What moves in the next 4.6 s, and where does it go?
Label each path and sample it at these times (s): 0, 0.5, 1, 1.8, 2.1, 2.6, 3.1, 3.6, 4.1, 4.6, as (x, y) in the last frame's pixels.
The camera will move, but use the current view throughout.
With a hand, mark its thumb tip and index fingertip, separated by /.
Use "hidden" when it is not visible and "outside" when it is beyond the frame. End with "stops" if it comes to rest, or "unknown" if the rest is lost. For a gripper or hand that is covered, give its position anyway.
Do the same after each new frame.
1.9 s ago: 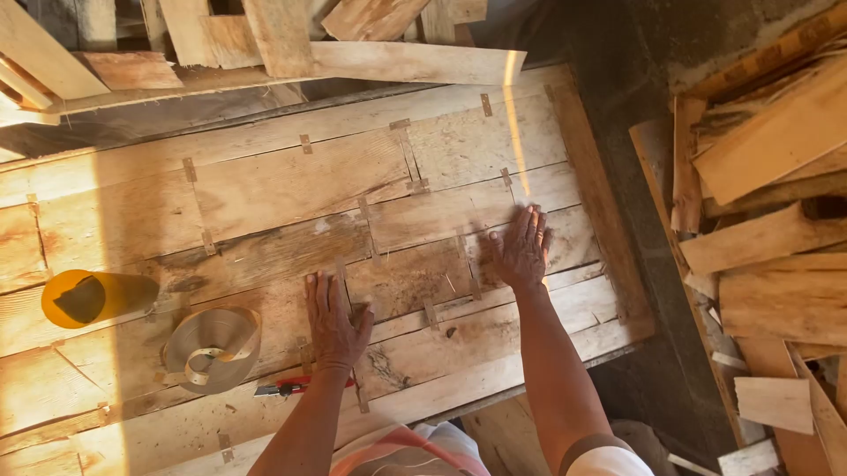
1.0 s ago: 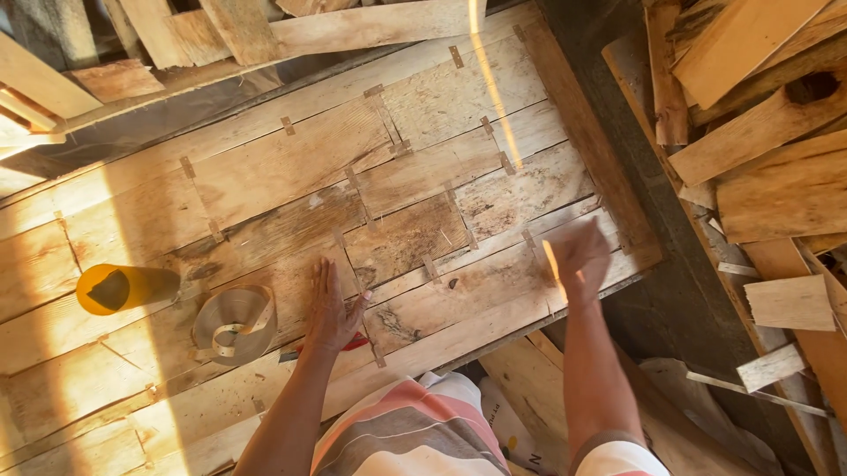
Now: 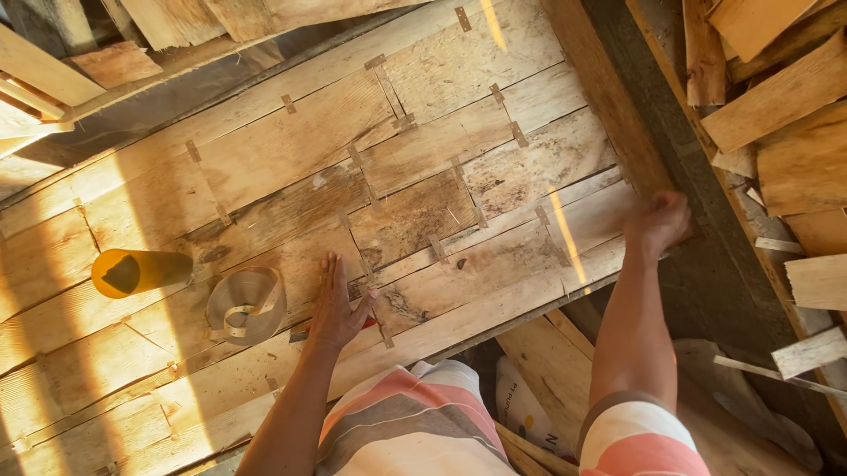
left hand: (376, 290)/(336, 255) (378, 291)/(337, 253) (378, 291)/(339, 252) (383, 294)/(342, 254) (382, 294)/(342, 252) (381, 293)/(340, 252) (379, 297)/(338, 255) (375, 341)/(352, 289) (359, 388)/(353, 341) (339, 369)/(328, 329)
right hand: (653, 204)/(656, 199) (633, 256)/(645, 241) (614, 229)/(613, 227) (603, 233)/(650, 227) (635, 244)/(674, 250) (578, 250)/(631, 243) (561, 284)/(563, 277) (499, 292)/(524, 268) (517, 296)/(540, 277) (544, 284)/(552, 285)

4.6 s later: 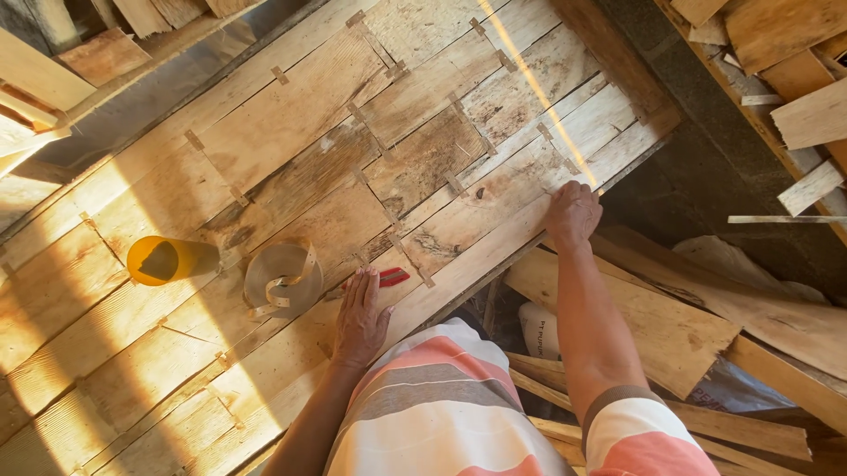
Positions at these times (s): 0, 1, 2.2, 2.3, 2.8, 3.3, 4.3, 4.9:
red utility knife: (384, 279) (391, 278) (573, 198) (574, 203) (539, 200) (533, 172) (539, 168) (548, 161)
left hand: (392, 307)/(373, 269) (357, 324)/(334, 298) (393, 317)/(373, 281) (397, 317)/(375, 281) (418, 301)/(392, 274) (502, 288)/(477, 242) (498, 285)/(478, 241) (492, 283)/(478, 240)
right hand: (557, 193)/(564, 192) (412, 272)/(412, 271) (564, 201)/(570, 192) (567, 207)/(570, 200) (528, 203)/(531, 195) (510, 211)/(503, 205) (507, 211)/(494, 207) (512, 205)/(493, 209)

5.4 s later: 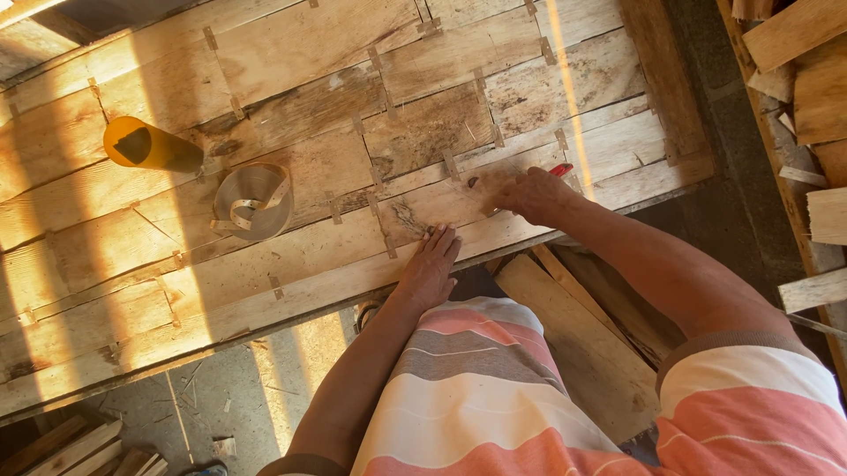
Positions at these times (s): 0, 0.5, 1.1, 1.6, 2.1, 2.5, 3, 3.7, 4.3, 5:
red utility knife: (540, 182) (552, 178) (564, 173) (578, 170) (589, 170) (594, 168) (611, 166) (627, 175) (644, 179) (594, 196)
left hand: (453, 282)/(457, 237) (452, 282)/(457, 237) (451, 281)/(456, 237) (450, 280)/(453, 237) (450, 281)/(453, 237) (449, 282)/(452, 239) (448, 283)/(452, 239) (447, 284)/(453, 239) (453, 282)/(453, 237) (476, 279)/(465, 240)
right hand: (512, 209)/(491, 207) (526, 207)/(499, 205) (539, 201)/(510, 201) (553, 197)/(523, 193) (563, 196)/(535, 190) (568, 195)/(540, 188) (584, 194)/(556, 188) (600, 199)/(568, 185) (606, 200)/(593, 190) (585, 203)/(587, 198)

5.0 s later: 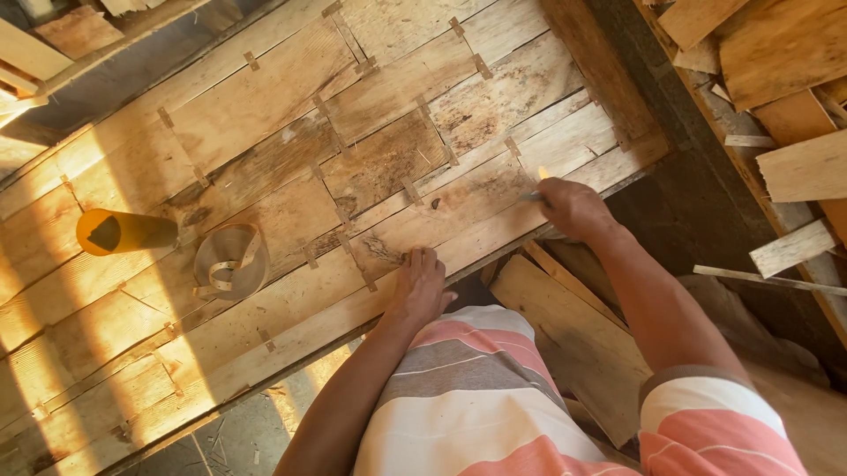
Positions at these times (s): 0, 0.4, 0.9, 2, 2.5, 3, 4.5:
red utility knife: (548, 198) (567, 197) (568, 191) (606, 270) (485, 208) (436, 152) (566, 290)
left hand: (453, 300)/(435, 265) (501, 283)/(505, 225) (498, 289)/(505, 228) (420, 314)/(420, 271) (380, 322)/(381, 286) (320, 348)/(312, 320) (322, 356)/(312, 326)
right hand: (541, 207)/(542, 202) (558, 199)/(565, 204) (561, 193)/(569, 192) (603, 250)/(608, 250) (469, 208)/(479, 207) (428, 154)/(440, 151) (557, 266)/(576, 264)

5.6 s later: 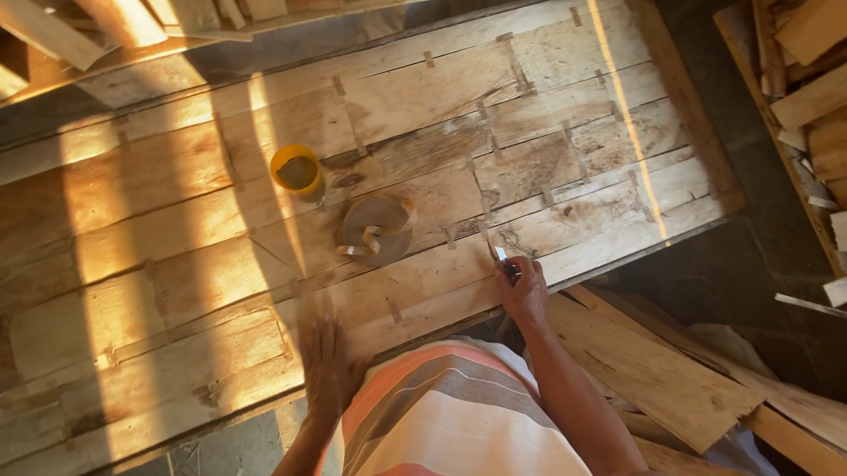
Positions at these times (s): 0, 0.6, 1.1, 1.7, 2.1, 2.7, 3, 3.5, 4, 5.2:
red utility knife: (510, 270) (517, 266) (520, 271) (525, 270) (531, 266) (541, 264) (515, 263) (435, 271) (428, 267) (433, 276)
left hand: (369, 357)/(335, 324) (331, 405)/(305, 380) (368, 422)/(362, 429) (378, 383)/(377, 385) (357, 329)/(359, 327) (353, 250)/(359, 240) (369, 249)/(365, 245) (377, 262)/(382, 253) (383, 274)/(390, 259) (385, 277)/(388, 263)
right hand: (498, 272)/(508, 263) (512, 267)/(527, 259) (513, 269)/(527, 264) (516, 267)/(529, 262) (518, 265)/(530, 258) (523, 262)/(533, 256) (495, 265)/(500, 254) (423, 284)/(415, 258) (409, 275)/(403, 262) (403, 283)/(395, 270)

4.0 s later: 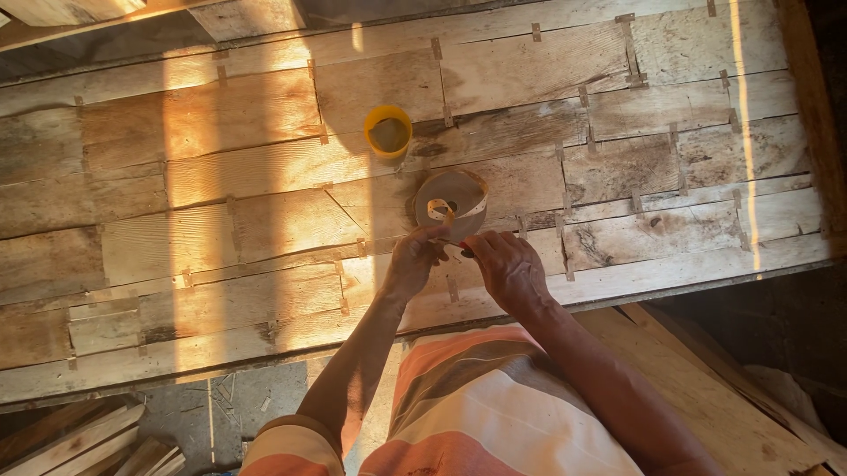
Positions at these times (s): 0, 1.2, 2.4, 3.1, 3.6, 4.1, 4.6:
red utility knife: (479, 247) (481, 258) (480, 259) (496, 255) stops
small piece of brown tape: hidden hidden (440, 247) (439, 242) (428, 229) (409, 204) (367, 140)
left hand: (439, 246)/(450, 233) (440, 250)/(446, 236) (441, 246)/(437, 224) (434, 247)/(434, 248) (419, 233)/(425, 240) (408, 201)/(412, 202) (349, 155)/(344, 154)
right hand: (471, 254)/(469, 239) (461, 260)/(456, 246) (480, 258)/(476, 251) (453, 244)/(450, 224) (436, 234)/(439, 235) (420, 201)/(422, 204) (374, 138)/(384, 123)

